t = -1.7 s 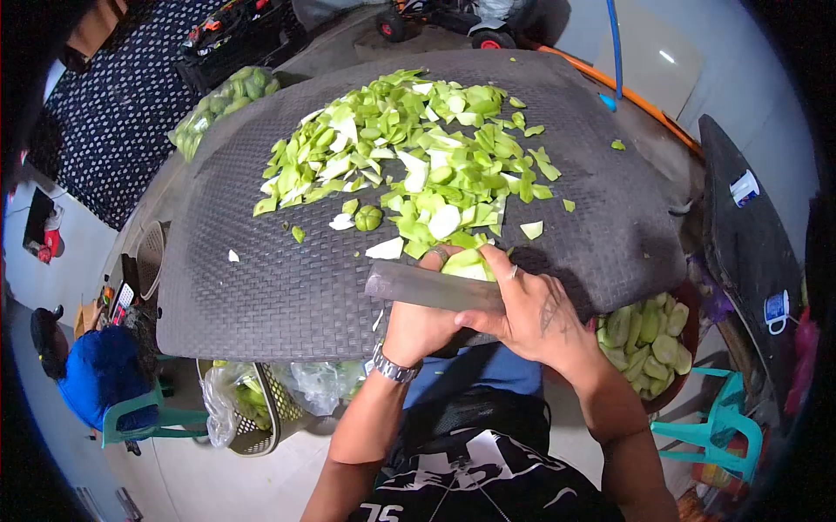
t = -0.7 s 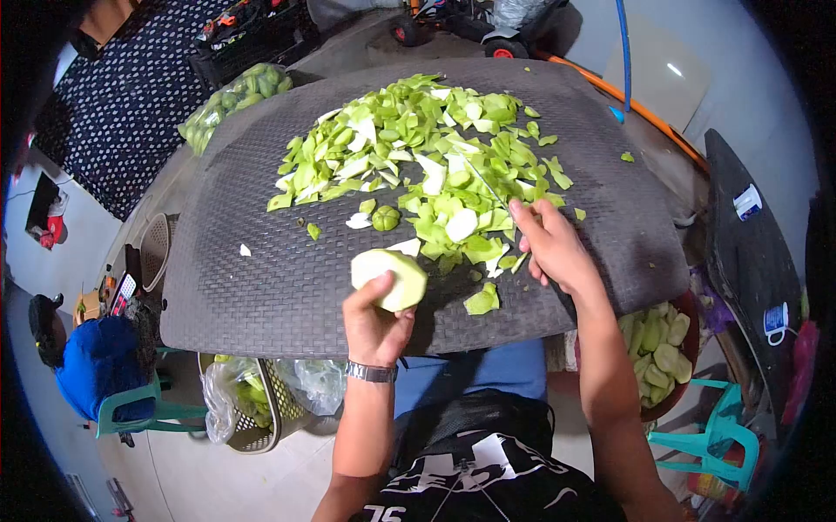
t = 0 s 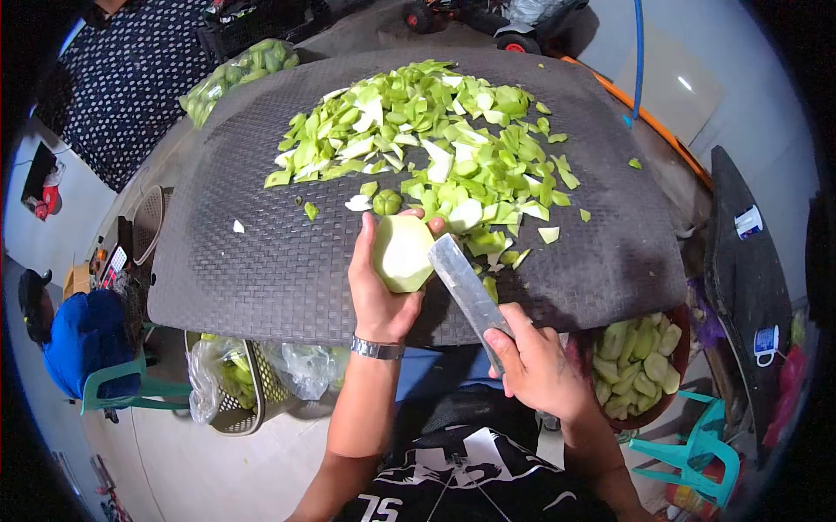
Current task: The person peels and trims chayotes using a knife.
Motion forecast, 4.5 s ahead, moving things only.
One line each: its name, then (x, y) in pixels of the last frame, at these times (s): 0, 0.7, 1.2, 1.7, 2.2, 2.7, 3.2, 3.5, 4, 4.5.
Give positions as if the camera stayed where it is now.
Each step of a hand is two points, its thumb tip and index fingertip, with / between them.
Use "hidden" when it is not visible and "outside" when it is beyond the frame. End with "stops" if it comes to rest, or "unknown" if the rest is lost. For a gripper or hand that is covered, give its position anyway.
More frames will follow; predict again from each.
large knife with black handle: (483, 313) (478, 320) (482, 317) (475, 321) (470, 326) (460, 329) (460, 335) (456, 328) (455, 326) (471, 296)
peeled pale chayote: (402, 253) (424, 267) (429, 283) (429, 280) (415, 276) (405, 262) (405, 265) (410, 272) stops
left hand: (360, 217)/(418, 216) (391, 229)/(440, 232) (395, 234)/(444, 250) (399, 235)/(440, 244) (371, 238)/(415, 241) (361, 234)/(398, 222) (360, 237)/(397, 225) (361, 251)/(399, 235) (355, 265)/(395, 244) (369, 249)/(412, 238)
right hand: (490, 337)/(492, 317) (477, 338)/(485, 323) (495, 344)/(506, 321) (480, 343)/(492, 333) (478, 347)/(484, 349) (471, 360)/(474, 307) (475, 358)/(475, 312) (472, 350)/(475, 304) (466, 348)/(472, 306) (487, 314)/(482, 301)

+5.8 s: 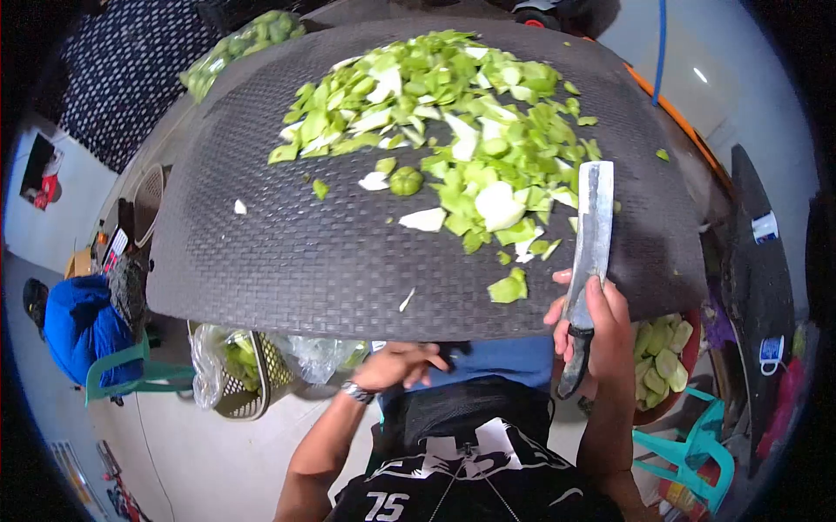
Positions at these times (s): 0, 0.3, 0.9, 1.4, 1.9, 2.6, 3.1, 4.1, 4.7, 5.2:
large knife with black handle: (590, 261) (573, 257) (569, 252) (569, 250) (568, 249) (568, 256) (599, 211) (494, 302) (485, 293) (539, 240)
unpeeled green chayote: hidden hidden hidden hidden hidden (296, 369) (282, 363) (461, 264) (464, 264) (415, 274)
left hand: (435, 346)/(441, 367) (308, 348)/(316, 349) (324, 336)/(323, 338) (325, 331)/(323, 334) (324, 328)/(322, 331) (278, 370)/(292, 361) (305, 407)/(289, 335) (472, 322)/(454, 249) (468, 320)/(465, 265) (435, 321)/(394, 249)
right hand: (596, 272)/(561, 278) (578, 265)/(547, 272) (569, 260)/(545, 271) (567, 261)/(546, 273) (567, 261)/(546, 271) (570, 262)/(546, 275) (579, 267)/(566, 240) (499, 330)/(518, 210) (495, 327)/(509, 209) (543, 323)/(540, 265)

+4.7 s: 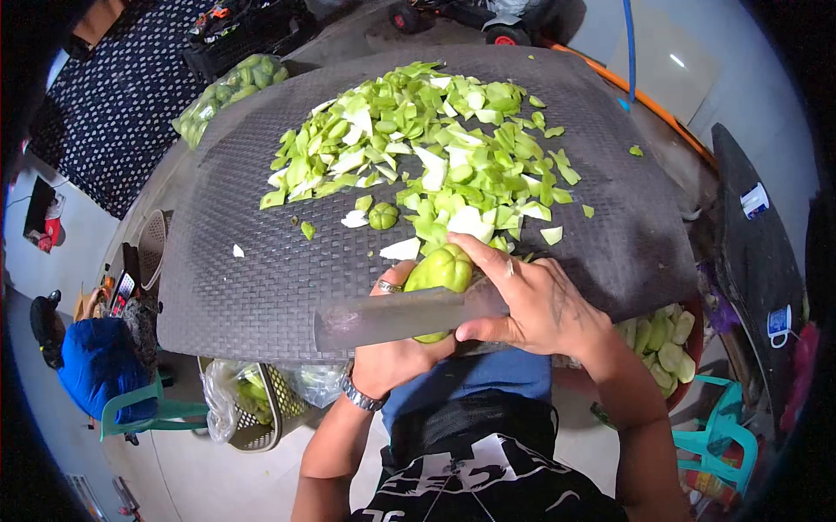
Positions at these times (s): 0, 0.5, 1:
large knife with black handle: (447, 311) (491, 258) (563, 255)
unpeeled green chayote: (436, 287) (391, 300) (271, 424)
left hand: (446, 337)/(436, 288) (412, 340)/(370, 279) (283, 469)/(272, 403)
right hand: (460, 340)/(462, 233) (501, 333)/(499, 280) (556, 272)/(548, 269)

